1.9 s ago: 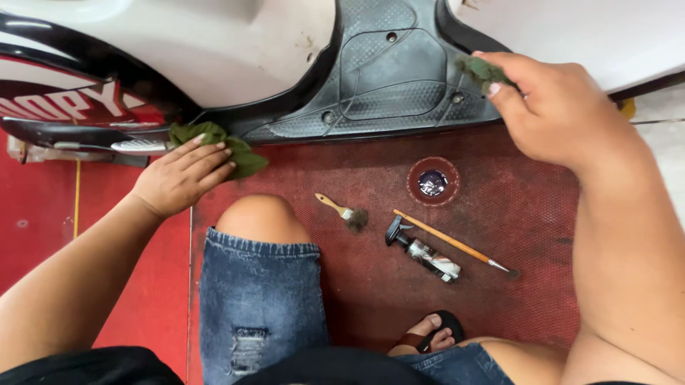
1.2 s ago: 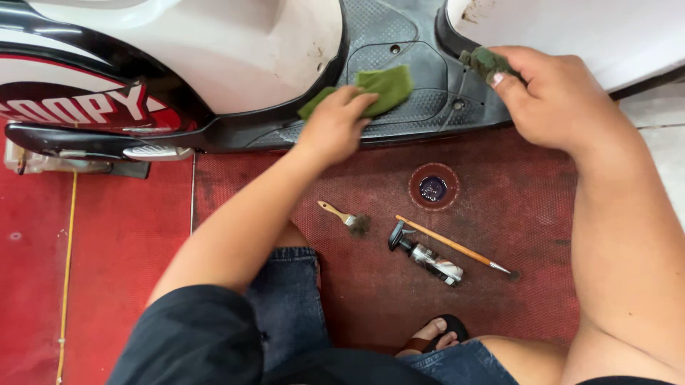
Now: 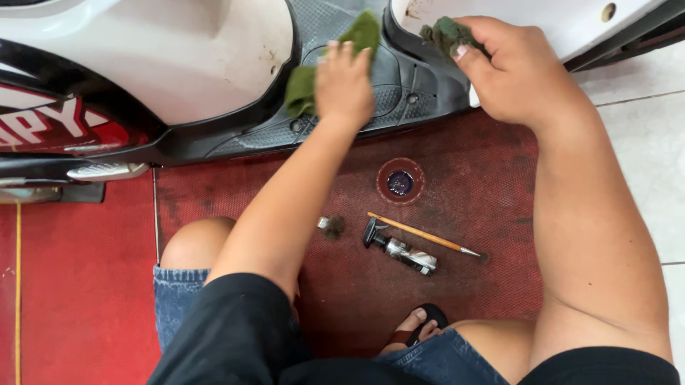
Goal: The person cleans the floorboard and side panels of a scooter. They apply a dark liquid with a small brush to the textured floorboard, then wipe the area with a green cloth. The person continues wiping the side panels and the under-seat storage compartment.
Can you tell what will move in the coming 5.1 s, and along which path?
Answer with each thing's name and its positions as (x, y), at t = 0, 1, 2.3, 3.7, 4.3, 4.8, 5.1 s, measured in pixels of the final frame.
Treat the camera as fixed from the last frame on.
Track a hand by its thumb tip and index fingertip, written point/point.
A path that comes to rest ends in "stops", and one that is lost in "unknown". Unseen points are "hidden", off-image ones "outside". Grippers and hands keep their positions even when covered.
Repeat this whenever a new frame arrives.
olive green cloth: (330, 64) (333, 114) (335, 109) (341, 103) stops
small dark green rag: (447, 37) (426, 58) (423, 144) (431, 60) (451, 96) (467, 93) (444, 93)
left hand: (356, 71)/(362, 41) (324, 153)/(342, 130) (338, 160)/(345, 119) (353, 157)/(356, 113) stops
right hand: (457, 50)/(449, 28) (440, 60)/(429, 50) (436, 152)/(443, 134) (446, 77)/(429, 44) (473, 113)/(462, 95) (474, 113)/(481, 81) (461, 111)/(453, 87)

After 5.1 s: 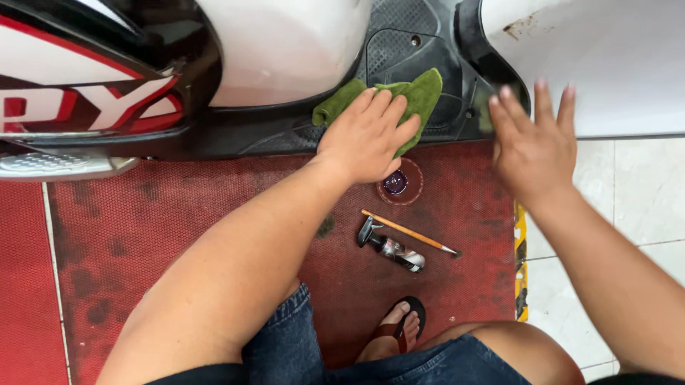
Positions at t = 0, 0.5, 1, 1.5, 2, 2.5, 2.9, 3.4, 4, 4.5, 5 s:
olive green cloth: (394, 98) (394, 97) (394, 100) (393, 99) (396, 98) (395, 97) (390, 82) (419, 84) (432, 116) (373, 108) (363, 113)
small dark green rag: (489, 110) (468, 27) (459, 17) outside (455, 23) (462, 64) (497, 154) (524, 167) (523, 185) (421, 8) outside
left hand: (399, 162)/(416, 115) (399, 162)/(415, 115) (397, 160)/(414, 112) (396, 160)/(413, 113) (396, 158)/(411, 115) (398, 158)/(412, 111) (408, 91)/(403, 69) (492, 80)/(457, 42) (433, 147)/(465, 131) (372, 156)/(391, 119) (377, 163)/(386, 129)
right hand: (504, 133)/(498, 107) (483, 54)/(471, 26) (458, 38)/(458, 11) (464, 5)/outside (470, 41)/(471, 8) (478, 79)/(478, 49) (509, 170)/(507, 143) (536, 176)/(526, 165) (540, 185)/(521, 179) (423, 17)/(418, 2) outside

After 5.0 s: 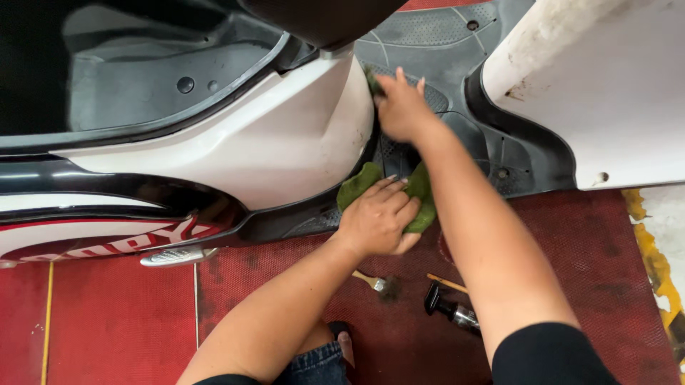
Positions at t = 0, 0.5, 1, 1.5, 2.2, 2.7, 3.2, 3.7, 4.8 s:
olive green cloth: (394, 190) (377, 190) (400, 192) (400, 190) (389, 191) (401, 190) stops
small dark green rag: (374, 82) (381, 145) (381, 90) (371, 78) (367, 71) (420, 93) (422, 92) (444, 91) (402, 65)
right hand: (374, 98)/(372, 73) (388, 158)/(377, 146) (402, 111)/(384, 80) (392, 95)/(369, 70) (383, 91)/(363, 58) (427, 110)/(428, 80) (434, 111)/(434, 81) (451, 107)/(459, 73) (416, 82)/(410, 57)

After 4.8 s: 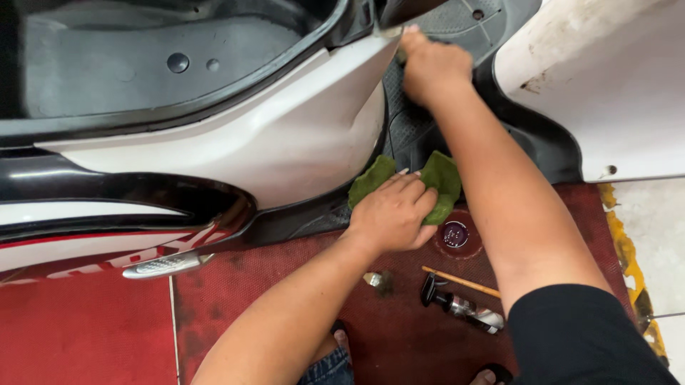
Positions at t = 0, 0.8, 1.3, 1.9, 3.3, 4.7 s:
small dark green rag: (402, 51) (424, 54) (439, 56) hidden hidden hidden
right hand: (417, 70)/(410, 43) (395, 61)/(390, 31) (441, 75)/(439, 44) (436, 53)/(439, 31) (478, 32)/(489, 1) (441, 72)/(455, 41)

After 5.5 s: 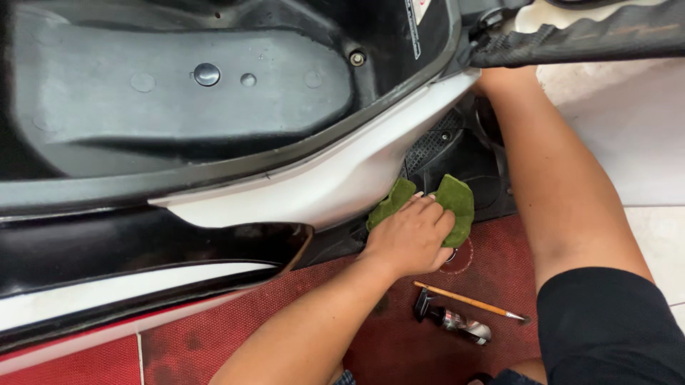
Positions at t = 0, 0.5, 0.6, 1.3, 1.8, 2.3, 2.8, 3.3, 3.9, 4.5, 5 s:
olive green cloth: (430, 203) (426, 204) (428, 202) (424, 201) (419, 205) (403, 208) (398, 207) (418, 208) (380, 203) (421, 207) (418, 202)
small dark green rag: hidden hidden hidden (431, 103) (400, 68) (397, 66) (393, 63) (389, 61) (396, 77) (402, 93) (399, 93)
left hand: (448, 252)/(447, 218) (448, 253)/(445, 220) (447, 254)/(445, 220) (444, 249)/(443, 215) (433, 247)/(436, 213) (430, 249)/(435, 215) (430, 249)/(433, 216) (431, 247)/(436, 215) (434, 244)/(435, 209) (426, 248)/(435, 211) (424, 243)/(435, 209)
right hand: (454, 46)/(467, 16) (450, 39)/(462, 7) (449, 40)/(461, 6) (439, 113)/(433, 88) (407, 77)/(403, 53) (380, 56)/(378, 24) (374, 48)/(380, 16) (392, 72)/(382, 54) (354, 12)/outside (412, 114)/(397, 81) (405, 117)/(392, 84)

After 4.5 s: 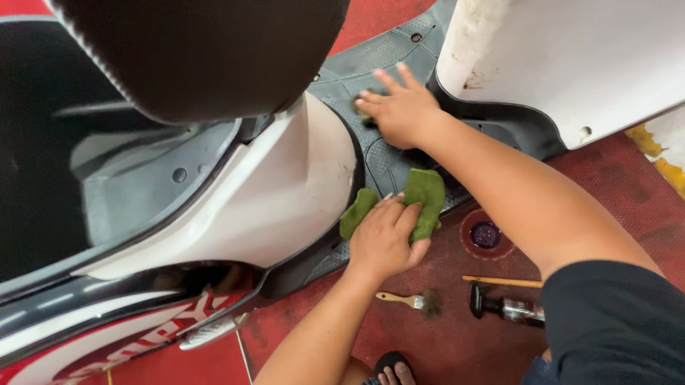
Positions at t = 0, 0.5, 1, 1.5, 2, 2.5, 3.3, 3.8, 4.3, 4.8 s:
olive green cloth: (405, 203) (398, 200) (370, 208) (402, 197) (399, 187) (388, 91) (398, 123) (397, 198) stops
small dark green rag: (365, 107) (361, 108) (317, 90) (368, 133) (463, 138) (466, 140) (464, 142) (462, 139) (445, 110) (416, 90)
left hand: (425, 240)/(418, 203) (422, 236)/(417, 201) (430, 229)/(422, 198) (426, 234)/(421, 199) (416, 207)/(414, 178) (405, 91)/(398, 64) (441, 120)/(430, 94) (431, 233)/(433, 196) stops
right hand: (380, 120)/(357, 99) (375, 126)/(354, 104) (342, 94)/(298, 86) (392, 138)/(356, 126) (484, 152)/(461, 126) (481, 156)/(461, 130) (480, 156)/(462, 133) (483, 153)/(461, 131) (462, 126)/(446, 106) (412, 93)/(424, 74)

